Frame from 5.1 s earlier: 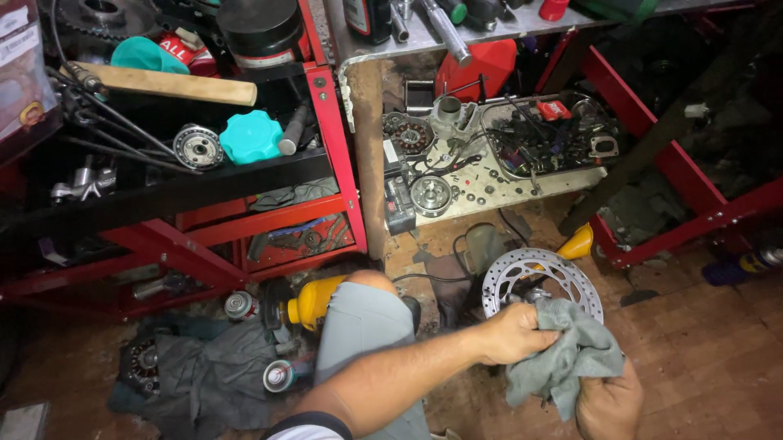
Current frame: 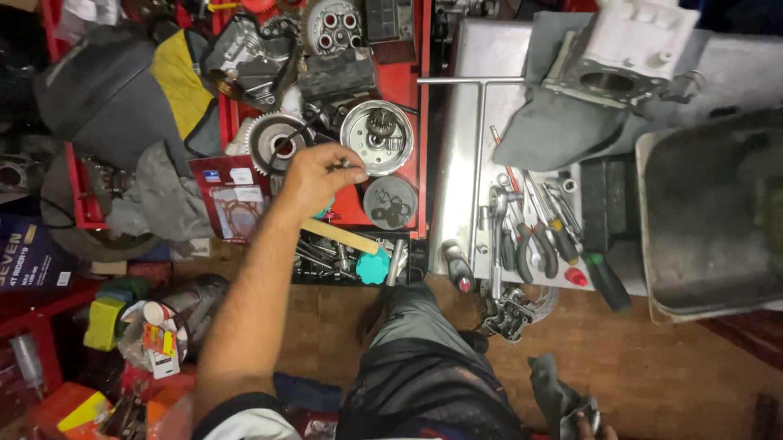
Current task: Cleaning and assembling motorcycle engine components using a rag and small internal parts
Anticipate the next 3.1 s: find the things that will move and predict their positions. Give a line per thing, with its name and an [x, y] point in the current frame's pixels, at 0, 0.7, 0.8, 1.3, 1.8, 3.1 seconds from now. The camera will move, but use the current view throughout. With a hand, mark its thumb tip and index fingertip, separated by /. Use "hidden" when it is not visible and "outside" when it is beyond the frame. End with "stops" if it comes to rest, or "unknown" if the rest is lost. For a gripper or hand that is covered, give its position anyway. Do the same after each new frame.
grey cleaning rag: [557, 397] [589, 383] [597, 399] outside outside outside
long metal socket tool: [584, 425] [629, 438] outside outside hidden outside
round valve spring retainer: [347, 164] [506, 368] [544, 399] outside hidden hidden
left hand: [364, 175]/[361, 166] [492, 385]/[540, 355] [528, 412]/[579, 391] outside outside [408, 293]/[403, 278]
right hand: [573, 412]/[579, 418] [606, 425]/[622, 417] outside/[632, 437] outside outside outside

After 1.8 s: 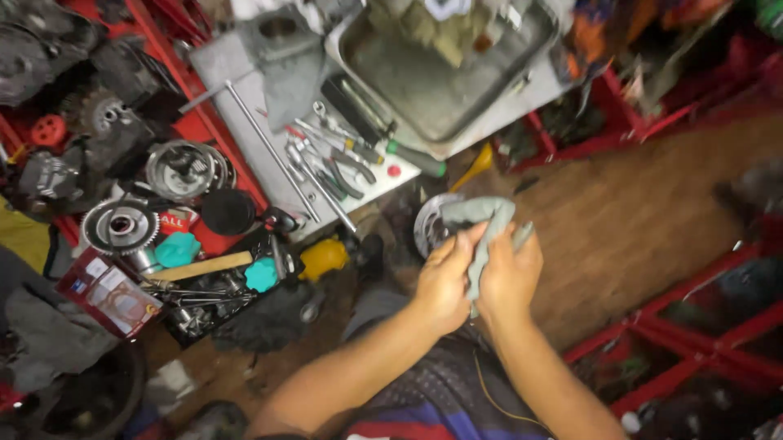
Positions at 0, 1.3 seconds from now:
grey cleaning rag: [487, 229] [562, 382]
left hand: [479, 232]/[499, 224] [321, 280]/[314, 273]
right hand: [505, 224]/[495, 239] [591, 385]/[589, 388]

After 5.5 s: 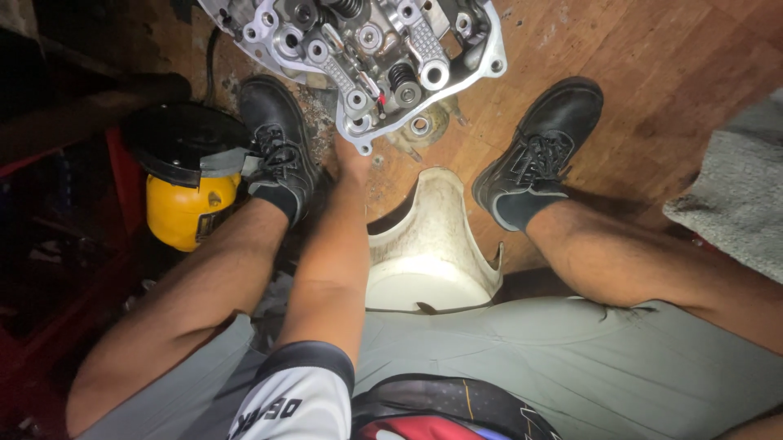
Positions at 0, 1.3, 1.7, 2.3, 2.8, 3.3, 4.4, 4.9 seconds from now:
grey cleaning rag: hidden hidden hidden hidden [367, 397] outside [278, 166] [287, 237]
long metal socket tool: hidden hidden hidden hidden outside outside [361, 59] [302, 218]
left hand: [357, 129]/[364, 130] [365, 165]/[362, 162] [369, 172]/[362, 165] [357, 182]/[353, 179] [376, 393]/[381, 350] outside [127, 15]/[261, 75] [231, 149]/[287, 142]

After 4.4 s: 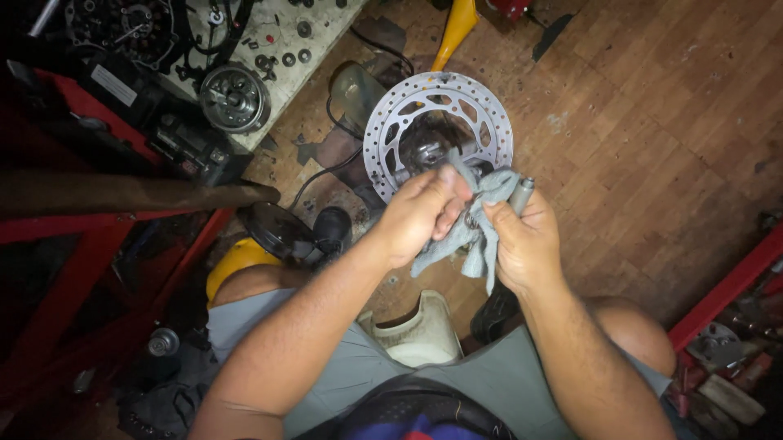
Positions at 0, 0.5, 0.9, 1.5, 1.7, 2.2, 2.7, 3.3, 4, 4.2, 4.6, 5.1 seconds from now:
grey cleaning rag: [471, 220] [469, 243] [469, 244] [466, 218] [460, 212] [467, 225] [459, 223] [468, 211] [471, 207] [470, 212] [489, 223] [475, 217]
long metal socket tool: [521, 196] [507, 223] [504, 220] [480, 238] [463, 240] [498, 219] [479, 235] [488, 223] [499, 220] [501, 213] [527, 210] [487, 225]
tiny metal valve keeper: hidden hidden [462, 216] [435, 256] [434, 257] hidden hidden hidden [452, 232] [450, 235] [447, 226] hidden
left hand: [446, 172]/[466, 195] [461, 211]/[464, 217] [454, 211]/[459, 217] [429, 195]/[437, 198] [426, 200]/[438, 209] [424, 197]/[431, 199] [424, 196]/[429, 205] [434, 199]/[442, 202] stops
right hand: [478, 198]/[485, 197] [459, 218]/[465, 234] [468, 223]/[472, 230] [449, 229]/[471, 236] [440, 230]/[461, 237] [466, 227]/[479, 237] [450, 233]/[471, 244] [470, 224]/[484, 226] [469, 221]/[484, 225] [478, 211]/[490, 226] [495, 211]/[513, 205] [470, 222]/[486, 225]

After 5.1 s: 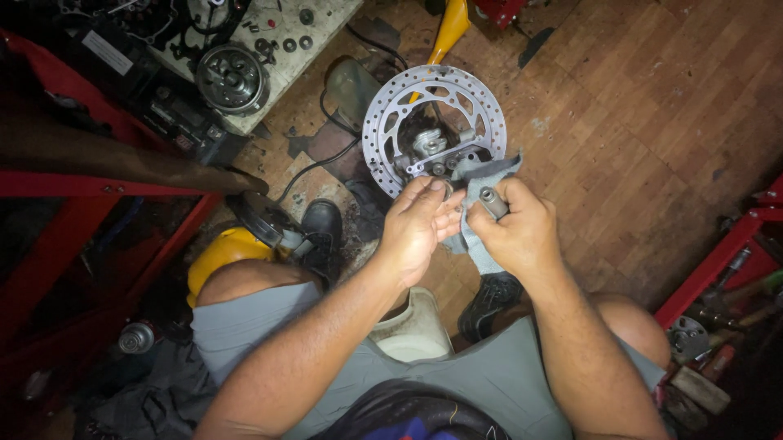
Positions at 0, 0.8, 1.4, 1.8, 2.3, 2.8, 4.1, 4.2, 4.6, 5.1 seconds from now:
grey cleaning rag: [481, 196] [466, 213] [463, 229] [462, 232] [474, 230] [475, 220] [471, 288] [469, 293] [475, 284] [470, 273]
long metal socket tool: [493, 203] [481, 196] [473, 202] [467, 201] [508, 187] [498, 193] [518, 252] [514, 258] [508, 258] [505, 253]
round valve spring retainer: [443, 189] [436, 194] [433, 195] [432, 195] [431, 185] [427, 183] [422, 290] [430, 308] hidden hidden
left hand: [437, 182]/[444, 187] [432, 190]/[440, 196] [429, 188]/[437, 194] [428, 189]/[436, 194] [427, 180]/[435, 183] [422, 178]/[429, 181] [430, 266]/[431, 264] [444, 282]/[443, 277] [467, 294]/[457, 277] [440, 257]/[439, 262]
right hand: [476, 201]/[492, 204] [452, 205]/[480, 202] [454, 205]/[474, 207] [448, 203]/[470, 206] [470, 188]/[480, 196] [465, 191]/[481, 201] [477, 252]/[488, 257] [474, 255]/[487, 259] [478, 260]/[486, 252] [495, 262]/[500, 249]

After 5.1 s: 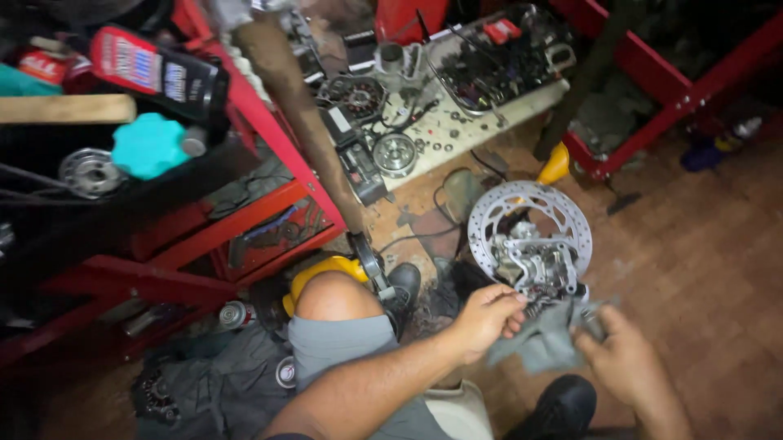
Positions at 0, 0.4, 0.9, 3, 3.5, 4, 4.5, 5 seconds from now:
grey cleaning rag: [547, 339] [628, 335] outside hidden [492, 254] [578, 260] [541, 300] [551, 292]
long metal socket tool: [585, 328] [699, 368] outside [577, 192] [640, 226] [616, 259] [585, 298] [567, 305]
small dark metal engine part: hidden hidden hidden [587, 184] [630, 221] [602, 248] [563, 286] [556, 291]
left hand: [527, 304]/[524, 309] [507, 279]/[506, 292] [497, 263]/[497, 276] unknown
right hand: [574, 332]/[580, 324] [650, 342]/[675, 327] outside [575, 196]/[578, 192] [631, 230]/[633, 221] [586, 264]/[601, 254] [559, 293]/[568, 282] [550, 306]/[561, 286]

